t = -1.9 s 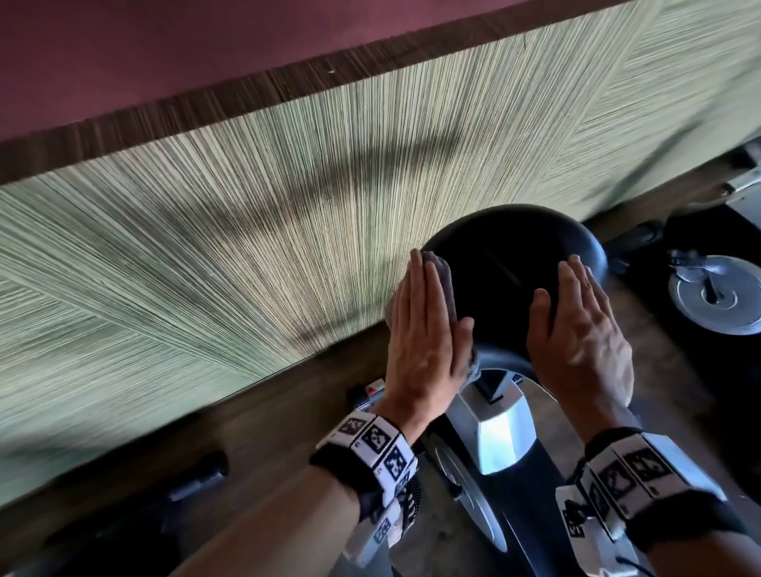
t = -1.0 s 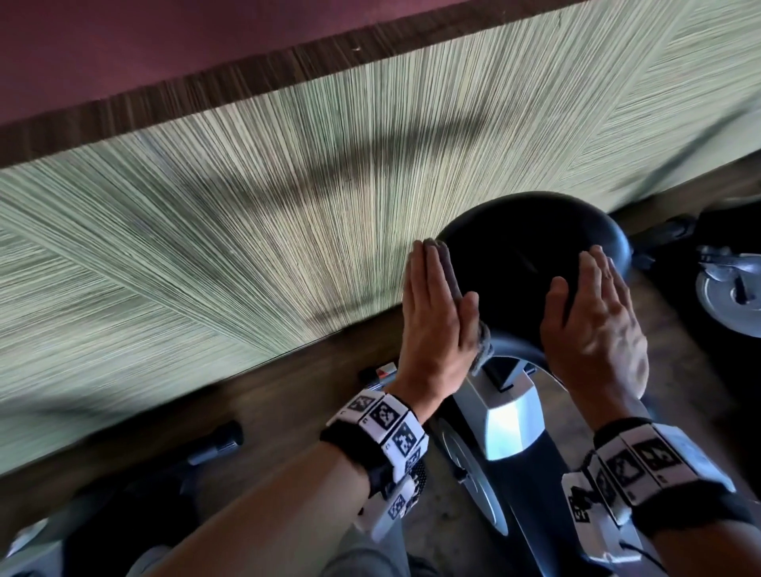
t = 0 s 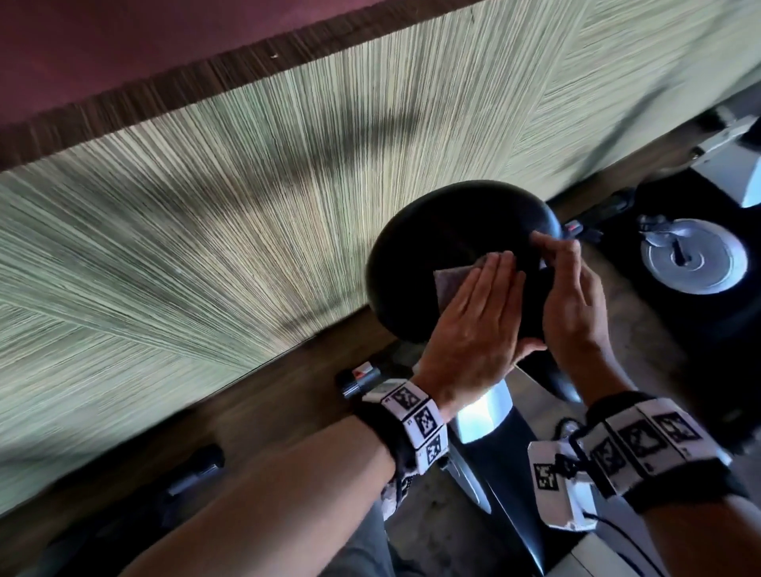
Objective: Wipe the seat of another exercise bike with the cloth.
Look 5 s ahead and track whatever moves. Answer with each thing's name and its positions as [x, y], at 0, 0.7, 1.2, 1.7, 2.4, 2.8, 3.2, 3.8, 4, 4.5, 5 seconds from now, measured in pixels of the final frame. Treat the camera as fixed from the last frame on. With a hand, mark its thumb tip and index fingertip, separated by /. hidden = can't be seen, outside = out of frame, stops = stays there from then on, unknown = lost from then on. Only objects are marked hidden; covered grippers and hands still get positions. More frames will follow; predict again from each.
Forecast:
small grey cleaning cloth: [454, 289] [511, 316] [483, 309] [503, 310] [573, 341] [542, 280] [568, 284] [564, 341] [569, 331] [443, 267] [423, 250]
left hand: [536, 334]/[503, 277] [456, 242]/[457, 219] [452, 240]/[455, 223] [457, 244]/[456, 226] [454, 243]/[456, 224] [453, 245]/[456, 227] [452, 247]/[455, 227] [453, 245]/[457, 229] [439, 225]/[460, 228] [504, 313]/[508, 268] [414, 241]/[417, 208]
right hand: [580, 243]/[538, 238] [485, 354]/[527, 283] [468, 347]/[503, 284] [486, 353]/[531, 290] [537, 323]/[581, 311] [516, 280]/[567, 270] [501, 278]/[527, 247] [544, 350]/[584, 328] [465, 305]/[507, 278] [601, 289]/[572, 265] [490, 280]/[528, 252]

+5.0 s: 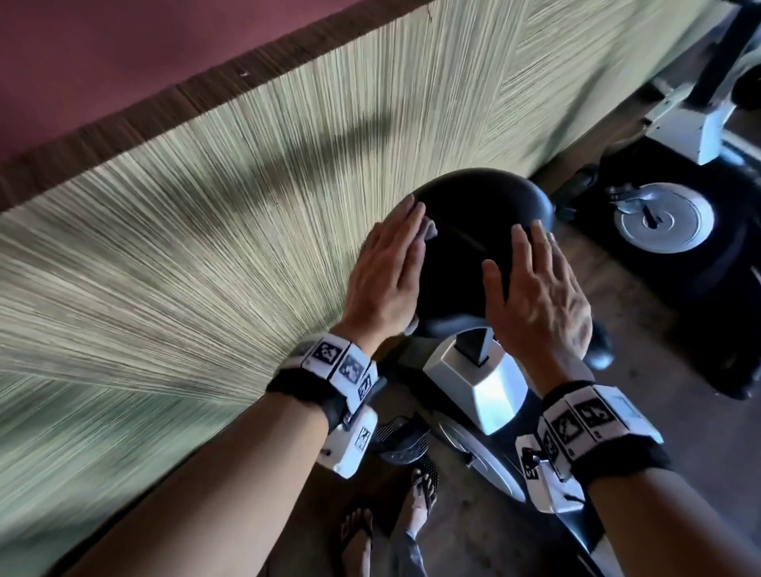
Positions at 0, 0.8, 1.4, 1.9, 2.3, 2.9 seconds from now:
small grey cleaning cloth: [422, 244] [399, 244] [412, 233] [403, 241] [427, 216] [432, 204]
left hand: [413, 235]/[408, 204] [388, 221]/[385, 211] [393, 198]/[397, 194] [389, 214]/[399, 193] [420, 186]/[433, 172] [442, 195]/[463, 173]
right hand: [493, 262]/[524, 229] [458, 238]/[483, 193] [454, 235]/[480, 187] [455, 237]/[480, 190] stops

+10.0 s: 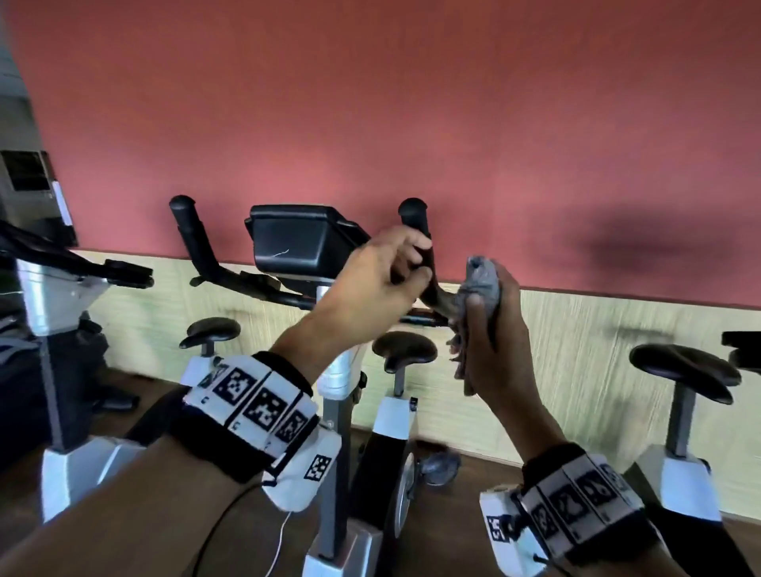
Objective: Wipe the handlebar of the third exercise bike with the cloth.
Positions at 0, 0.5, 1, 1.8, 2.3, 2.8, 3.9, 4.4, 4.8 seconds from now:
small grey cleaning cloth: [478, 292] [432, 245] [431, 243] [425, 227] [423, 224] [431, 244] [417, 247] [417, 224] [417, 222]
left hand: [420, 261]/[428, 242] [442, 162]/[449, 197] [442, 170]/[440, 184] [434, 173]/[440, 187] [434, 172]/[442, 187] [433, 171]/[444, 193] [360, 202]/[348, 216] [358, 206]/[337, 221] [353, 206]/[344, 218]
right hand: [475, 287]/[477, 257] [432, 255]/[421, 255] [432, 248]/[423, 229] [434, 221]/[413, 211] [432, 231]/[428, 205] [436, 253]/[432, 224] [399, 244]/[436, 212] [401, 229]/[445, 196] [401, 225]/[447, 198]

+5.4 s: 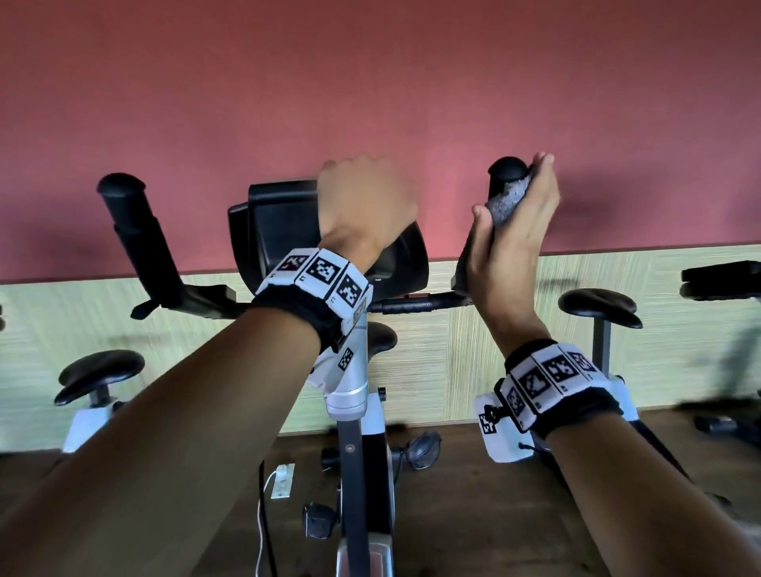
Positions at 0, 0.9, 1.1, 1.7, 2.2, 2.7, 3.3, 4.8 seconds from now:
small grey cleaning cloth: [508, 202] [513, 204] [513, 186] [510, 208] [507, 209] [498, 250] [487, 283] [479, 290]
left hand: [405, 172]/[379, 193] [407, 174]/[384, 199] [408, 173]/[382, 199] [407, 177]/[384, 202] [405, 177]/[379, 205] [401, 177]/[377, 201] [401, 171]/[376, 193] [373, 326]/[349, 306]
right hand: [491, 207]/[546, 168] [490, 203]/[552, 163] [492, 178]/[556, 138] [491, 206]/[554, 170] [499, 207]/[535, 175] [472, 249]/[509, 217] [472, 280]/[472, 257] [486, 295]/[502, 256]

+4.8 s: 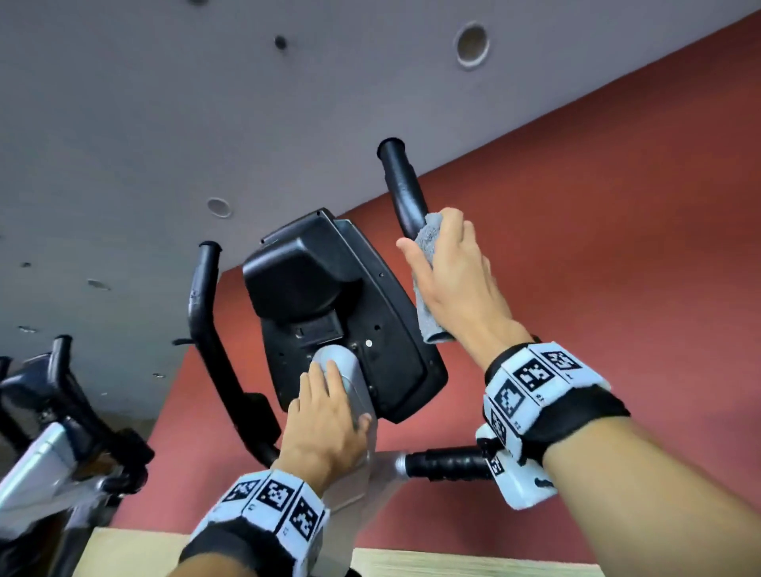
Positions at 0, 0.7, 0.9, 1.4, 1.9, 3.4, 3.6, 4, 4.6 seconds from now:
small grey cleaning cloth: [428, 274] [401, 227] [391, 199] [397, 224] [422, 261] [425, 268] [442, 292] [451, 309] [456, 311]
left hand: [360, 408]/[326, 361] [348, 415]/[319, 360] stops
right hand: [403, 242]/[435, 224] [403, 232]/[406, 178] [391, 208]/[394, 156] [409, 235]/[427, 180] [441, 269]/[447, 217] [450, 263]/[454, 222] [464, 289]/[470, 246] [479, 305]/[478, 263] [482, 318]/[492, 275]

